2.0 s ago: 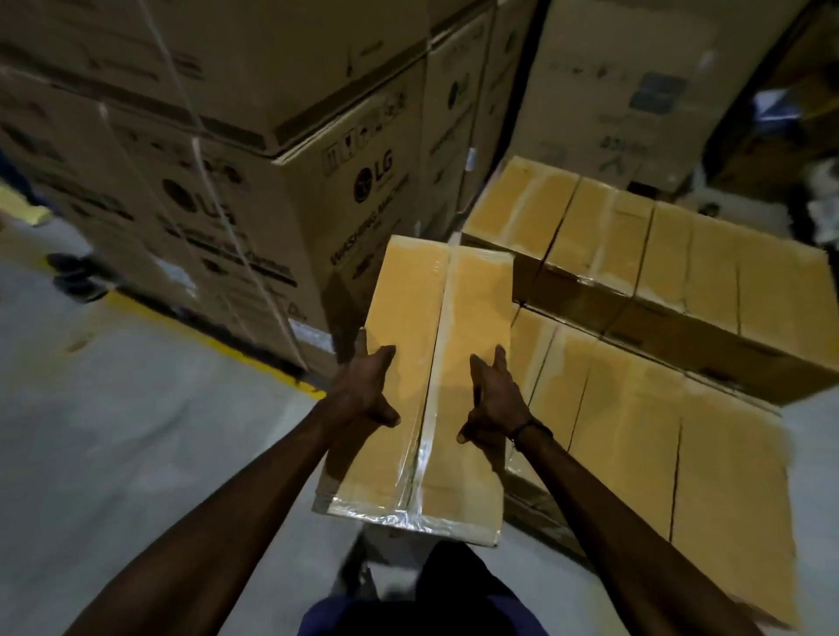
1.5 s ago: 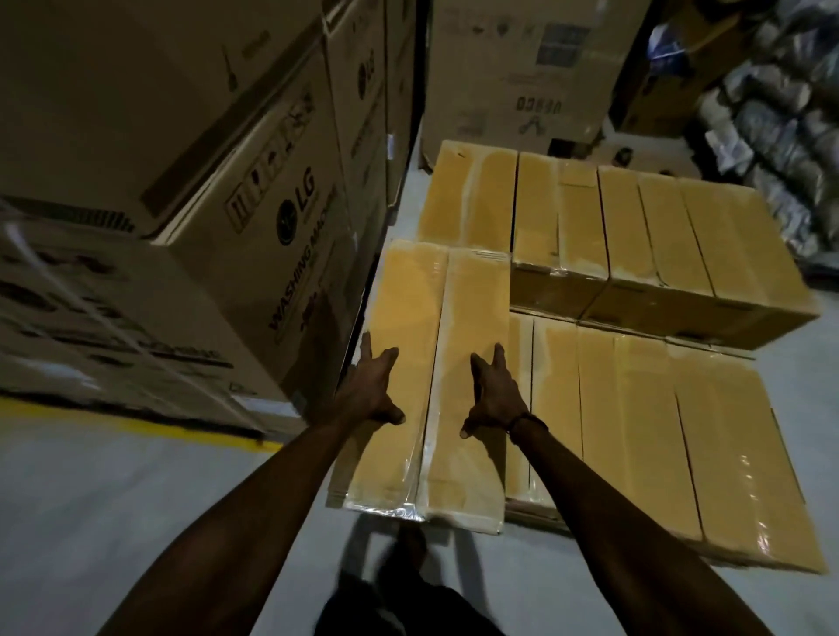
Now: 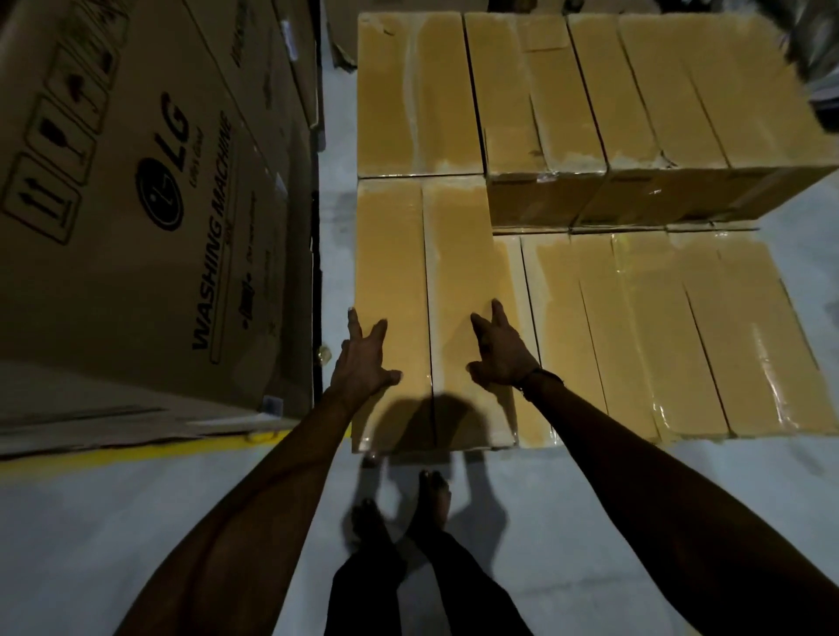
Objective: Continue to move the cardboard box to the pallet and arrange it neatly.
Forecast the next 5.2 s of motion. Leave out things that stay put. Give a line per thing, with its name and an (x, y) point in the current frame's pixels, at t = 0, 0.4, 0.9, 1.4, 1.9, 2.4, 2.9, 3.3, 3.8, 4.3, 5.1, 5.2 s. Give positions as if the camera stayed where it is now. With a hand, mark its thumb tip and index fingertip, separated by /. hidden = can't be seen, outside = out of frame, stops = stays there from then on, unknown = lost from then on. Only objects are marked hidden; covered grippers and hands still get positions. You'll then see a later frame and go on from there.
left hand: (402, 378)/(381, 319) (379, 439)/(365, 389) (383, 444)/(369, 394) (382, 438)/(372, 402) (466, 448)/(466, 424) (657, 572)/(659, 547) outside outside outside outside outside outside
right hand: (466, 374)/(476, 313) (488, 441)/(493, 389) (493, 439)/(496, 393) (506, 433)/(512, 396) (624, 453)/(633, 419) outside outside outside outside outside outside outside

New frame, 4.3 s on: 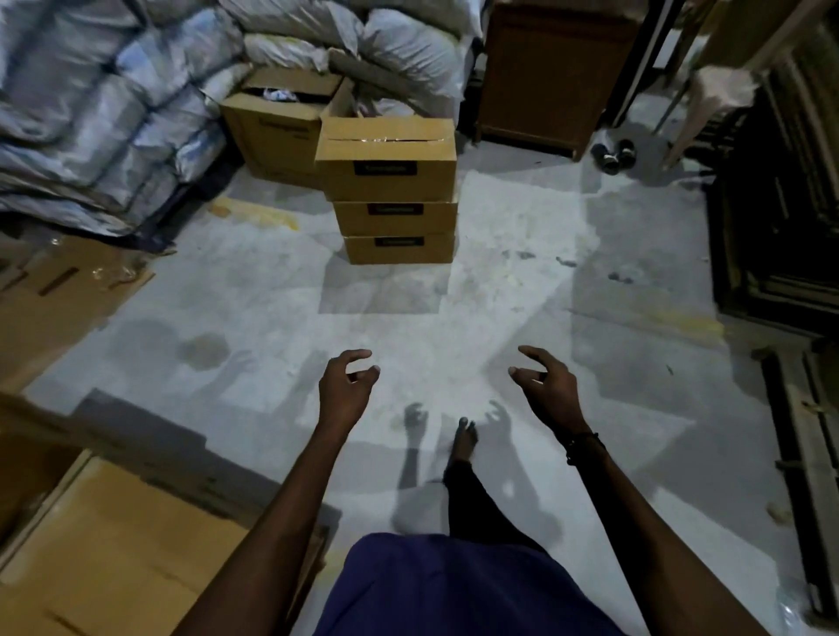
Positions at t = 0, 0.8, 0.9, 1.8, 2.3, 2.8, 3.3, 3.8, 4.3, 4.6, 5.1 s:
brown cardboard box with shiny tape: (388, 155) (388, 155) (388, 155) (388, 155) (388, 155) (385, 156) (386, 137) (395, 130) (452, 195) (505, 250) (613, 405)
left hand: (374, 367)/(371, 356) (412, 145)/(405, 139) (410, 135)/(403, 130) (413, 100)/(384, 110) (425, 106)/(386, 123) (419, 143)/(384, 146) (421, 119)/(385, 123) (441, 102)/(400, 108) (508, 146)/(483, 176) (552, 189)/(553, 233) (639, 313)/(695, 389)
right hand: (512, 371)/(518, 352) (492, 143)/(493, 133) (483, 125)/(483, 115) (434, 85)/(412, 71) (432, 93)/(389, 86) (422, 124)/(383, 121) (424, 102)/(382, 99) (438, 83)/(387, 79) (487, 132)/(435, 139) (523, 174)/(483, 195) (593, 305)/(584, 368)

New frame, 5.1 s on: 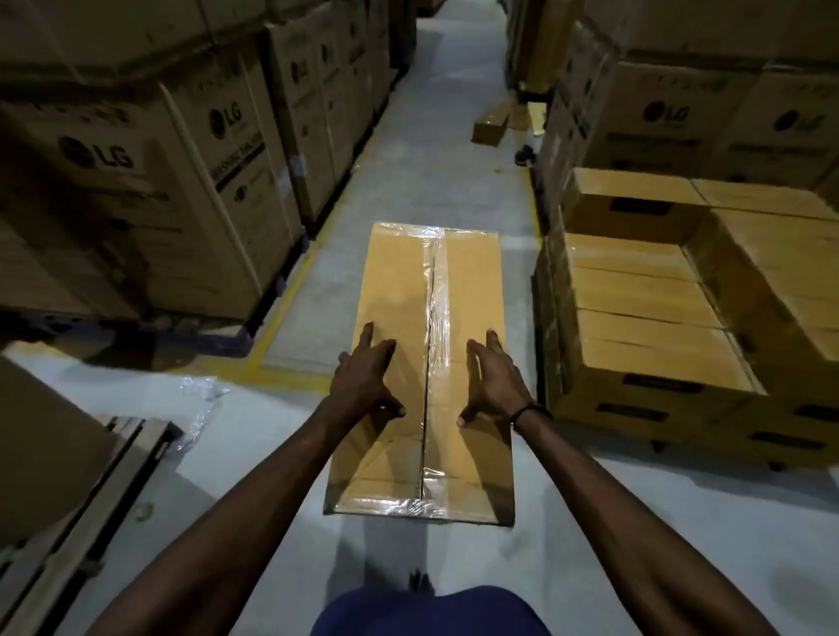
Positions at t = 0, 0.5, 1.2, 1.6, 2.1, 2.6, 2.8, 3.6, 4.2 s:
brown cardboard box with shiny tape: (427, 365) (412, 272) (455, 199) (509, 193) (561, 196) (584, 189) (593, 189) (631, 207) (637, 226)
left hand: (409, 421)/(390, 343) (397, 305)/(379, 253) (431, 205)/(432, 170) (479, 186)/(491, 158) (525, 173)/(549, 155) (550, 158)/(578, 149) (560, 157)/(591, 148) (607, 174)/(634, 174) (612, 192)/(638, 195)
right hand: (454, 425)/(474, 342) (431, 303)/(445, 248) (454, 211)/(482, 173) (496, 195)/(535, 167) (533, 188)/(579, 176) (550, 168)/(597, 167) (558, 166)/(603, 167) (607, 184)/(649, 194) (617, 208)/(650, 219)

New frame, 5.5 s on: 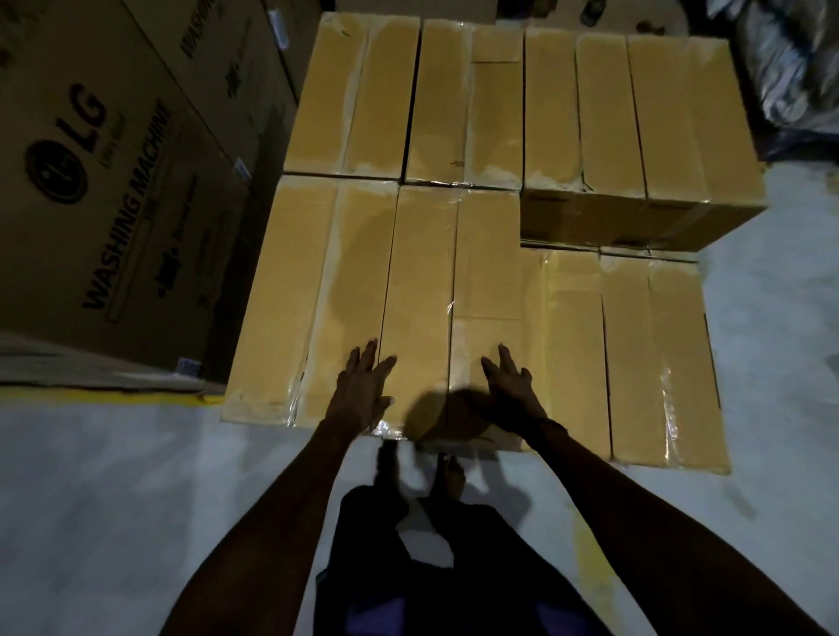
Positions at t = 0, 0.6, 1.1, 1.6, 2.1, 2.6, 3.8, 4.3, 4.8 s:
left hand: (391, 402)/(392, 355) (364, 436)/(378, 389) (371, 443)/(378, 388) (397, 427)/(393, 384) (537, 483)/(534, 445) outside outside outside outside
right hand: (469, 396)/(488, 358) (472, 441)/(494, 399) (475, 446)/(493, 402) (504, 421)/(522, 391) (639, 545)/(667, 521) outside outside outside outside

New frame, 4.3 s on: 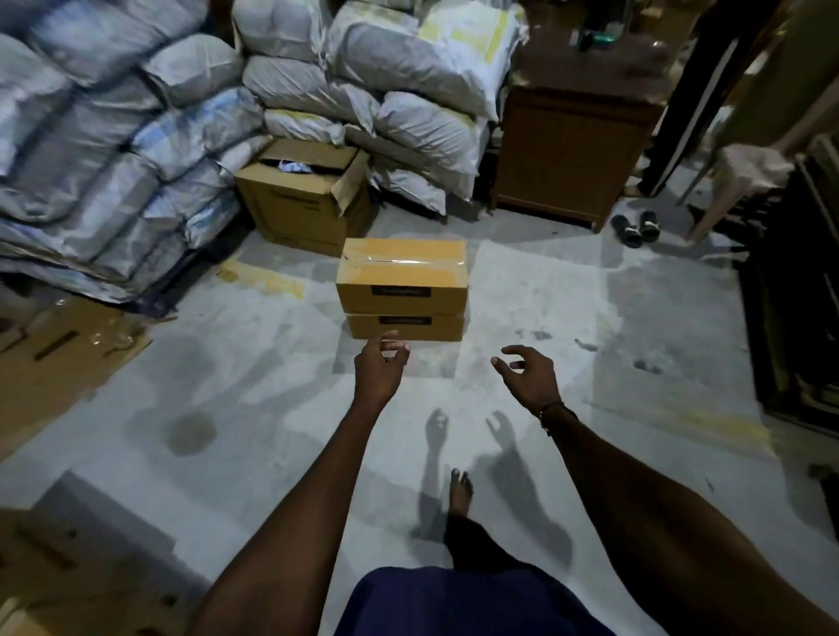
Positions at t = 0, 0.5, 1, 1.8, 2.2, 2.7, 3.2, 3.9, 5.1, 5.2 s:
brown cardboard box with torn patches: (404, 273) (404, 273) (404, 273) (404, 273) (404, 273) (399, 270) (409, 259) (400, 232) outside outside
left hand: (407, 348)/(398, 337) (405, 244)/(397, 238) (382, 207)/(373, 205) (427, 207)/(402, 219) (437, 223)/(401, 244) (431, 258)/(397, 270) (439, 247)/(406, 255) (455, 204)/(412, 220) (493, 581)/outside outside
right hand: (493, 360)/(503, 356) (471, 236)/(475, 234) (427, 188)/(429, 177) (450, 189)/(416, 179) (445, 214)/(404, 207) (434, 250)/(398, 245) (443, 236)/(405, 234) (454, 190)/(393, 191) (443, 539)/outside (421, 620)/outside

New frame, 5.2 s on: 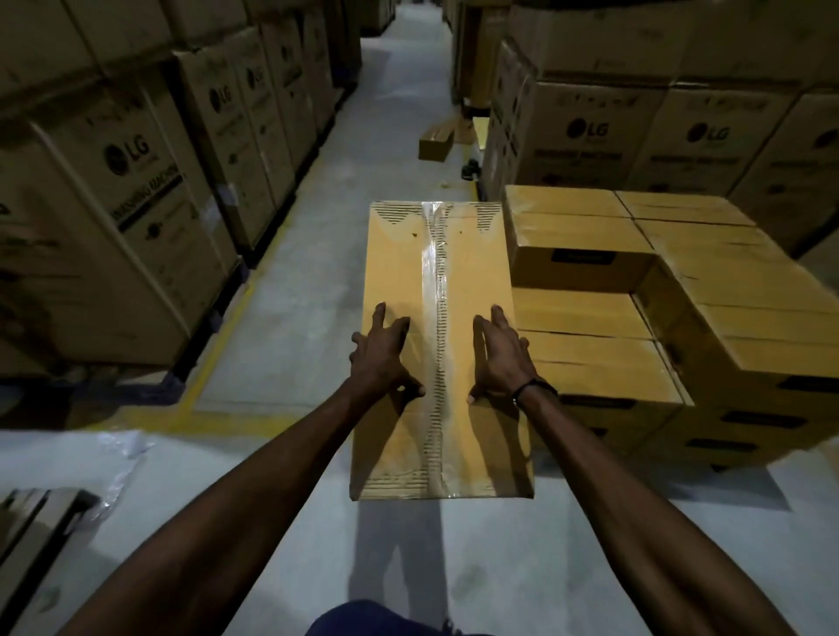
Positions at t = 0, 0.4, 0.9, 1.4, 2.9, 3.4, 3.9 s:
brown cardboard box with torn patches: (439, 344) (435, 264) (469, 230) (530, 240) (591, 252) (590, 260) (590, 269)
left hand: (425, 399)/(404, 322) (421, 304)/(408, 248) (444, 254)/(457, 211) (502, 246)/(532, 221) (569, 238)/(589, 243) (566, 249)/(588, 250) (561, 254)/(584, 253)
right hand: (469, 400)/(483, 322) (455, 306)/(467, 256) (458, 261)/(502, 223) (502, 262)/(550, 256) (564, 265)/(604, 274) unknown

